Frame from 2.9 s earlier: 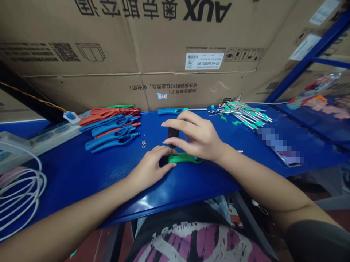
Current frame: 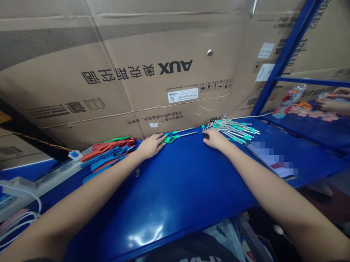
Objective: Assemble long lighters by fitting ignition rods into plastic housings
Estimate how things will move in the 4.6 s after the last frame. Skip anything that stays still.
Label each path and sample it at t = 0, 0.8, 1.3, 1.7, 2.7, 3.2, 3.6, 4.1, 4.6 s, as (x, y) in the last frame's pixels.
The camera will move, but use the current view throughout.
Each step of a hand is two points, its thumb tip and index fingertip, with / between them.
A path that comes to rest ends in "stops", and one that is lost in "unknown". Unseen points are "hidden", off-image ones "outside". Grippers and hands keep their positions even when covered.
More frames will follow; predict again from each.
red lighter housing half: hidden hidden (110, 143) (147, 152) (171, 172) (168, 169) stops
red lighter housing half: hidden hidden (110, 141) (148, 150) (172, 169) (176, 164) (182, 184) (177, 180) (175, 178)
left hand: (165, 143)/(166, 136) (112, 148)/(111, 144) (113, 144)/(111, 143) (155, 156)/(155, 153) (167, 180)/(169, 165) (165, 177)/(165, 160) (165, 177)/(168, 168) (167, 189)/(169, 182) (164, 187)/(168, 181)
right hand: (204, 139)/(202, 132) (196, 136)/(194, 125) (196, 134)/(192, 123) (183, 148)/(179, 144) (190, 167)/(189, 167) (188, 158)/(191, 159) (189, 178)/(199, 171) (188, 172)/(186, 172) (183, 171)/(185, 172)

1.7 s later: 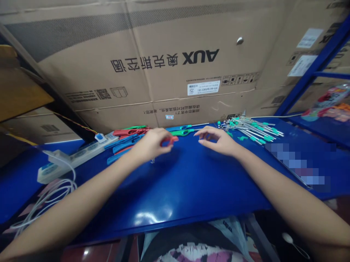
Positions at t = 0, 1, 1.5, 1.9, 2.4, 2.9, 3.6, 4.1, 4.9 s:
red lighter housing half: (166, 140) (186, 162) (184, 159) (185, 159) (183, 159) stops
red lighter housing half: (166, 139) (186, 160) (189, 156) (194, 174) (190, 170) (187, 168) stops
left hand: (171, 145)/(171, 143) (180, 169)/(183, 156) (179, 167)/(180, 151) (179, 166)/(182, 158) (180, 177)/(182, 172) (178, 175)/(181, 170) (177, 174)/(182, 171) (178, 176)/(184, 168) (177, 174)/(180, 171)
right hand: (200, 141)/(195, 137) (204, 160)/(202, 160) (203, 151)/(205, 153) (202, 170)/(212, 165) (201, 165)/(199, 164) (197, 163)/(199, 164) (196, 163)/(195, 162) (245, 129)/(245, 123) (248, 117)/(249, 115)

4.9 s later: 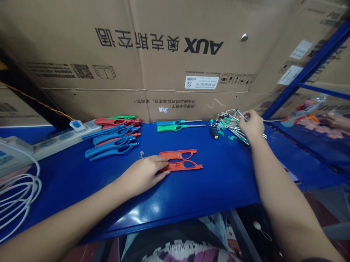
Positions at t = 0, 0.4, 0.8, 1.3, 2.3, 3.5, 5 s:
metal ignition rod with wires: (251, 123) (238, 126) (234, 120) (192, 142) (180, 161) (193, 153) (198, 159)
left hand: (168, 170)/(171, 167) (170, 171)/(171, 168) (168, 170)/(170, 168) (169, 159)/(169, 140) (170, 165)/(174, 163) (171, 157)/(174, 162) (173, 165)/(177, 161)
right hand: (241, 118)/(241, 116) (231, 127)/(231, 127) (227, 120)/(228, 120) (192, 144)/(192, 144) (182, 162)/(178, 162) (188, 156)/(199, 157) (197, 162)/(201, 164)

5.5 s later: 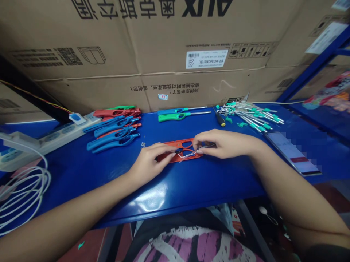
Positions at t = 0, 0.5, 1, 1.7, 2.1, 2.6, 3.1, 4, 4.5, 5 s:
metal ignition rod with wires: (201, 149) (203, 151) (204, 155) (203, 154) (202, 154) (202, 153) (198, 153) (191, 157) (191, 155) (194, 146)
left hand: (173, 154)/(178, 151) (175, 155)/(180, 152) (175, 156)/(181, 154) (176, 157)/(183, 155) (175, 158)/(182, 156) (177, 159)/(181, 155) (179, 160)/(184, 146) (180, 161)/(183, 158) (182, 162)/(183, 161) (178, 155)/(178, 149)
right hand: (202, 152)/(197, 153) (204, 155)/(200, 152) (204, 160)/(207, 155) (204, 154)/(208, 157) (204, 154)/(205, 158) (205, 153)/(203, 155) (199, 156)/(195, 155) (188, 161)/(186, 161) (184, 161)/(187, 162) (189, 149)/(201, 153)

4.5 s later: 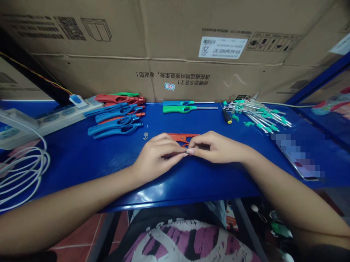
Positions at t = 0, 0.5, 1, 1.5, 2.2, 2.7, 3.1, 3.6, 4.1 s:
metal ignition rod with wires: (197, 149) (201, 140) (203, 141) (203, 139) (206, 143) (205, 143) (204, 146) (203, 144) (203, 147)
left hand: (187, 155)/(188, 154) (183, 149)/(184, 142) (180, 149)/(186, 146) (176, 136)/(176, 142) (177, 150)/(181, 149) stops
right hand: (189, 154)/(191, 157) (195, 143)/(207, 149) (193, 144)/(207, 150) (197, 142)/(210, 146) (202, 147)/(209, 147) (201, 148)/(210, 148) (201, 150)/(210, 151) (202, 145)/(202, 145) (203, 147)/(206, 149)

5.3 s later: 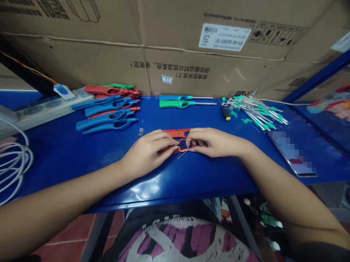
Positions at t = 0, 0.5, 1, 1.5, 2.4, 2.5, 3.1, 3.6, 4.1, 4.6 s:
left hand: (177, 149)/(180, 148) (180, 154)/(185, 152) (177, 148)/(179, 146) (178, 147)/(179, 145) (178, 145)/(177, 145) (177, 145)/(177, 145) (175, 145)/(176, 147) (172, 150)/(174, 149) (168, 156)/(172, 148) (173, 152)/(180, 145)
right hand: (196, 149)/(188, 150) (194, 150)/(189, 151) (193, 150)/(191, 150) (195, 152)/(189, 152) (192, 153)/(193, 150) (194, 154)/(194, 151) (190, 153)/(192, 155) (191, 154)/(190, 151) (188, 150)/(189, 149) (187, 145)/(188, 147)

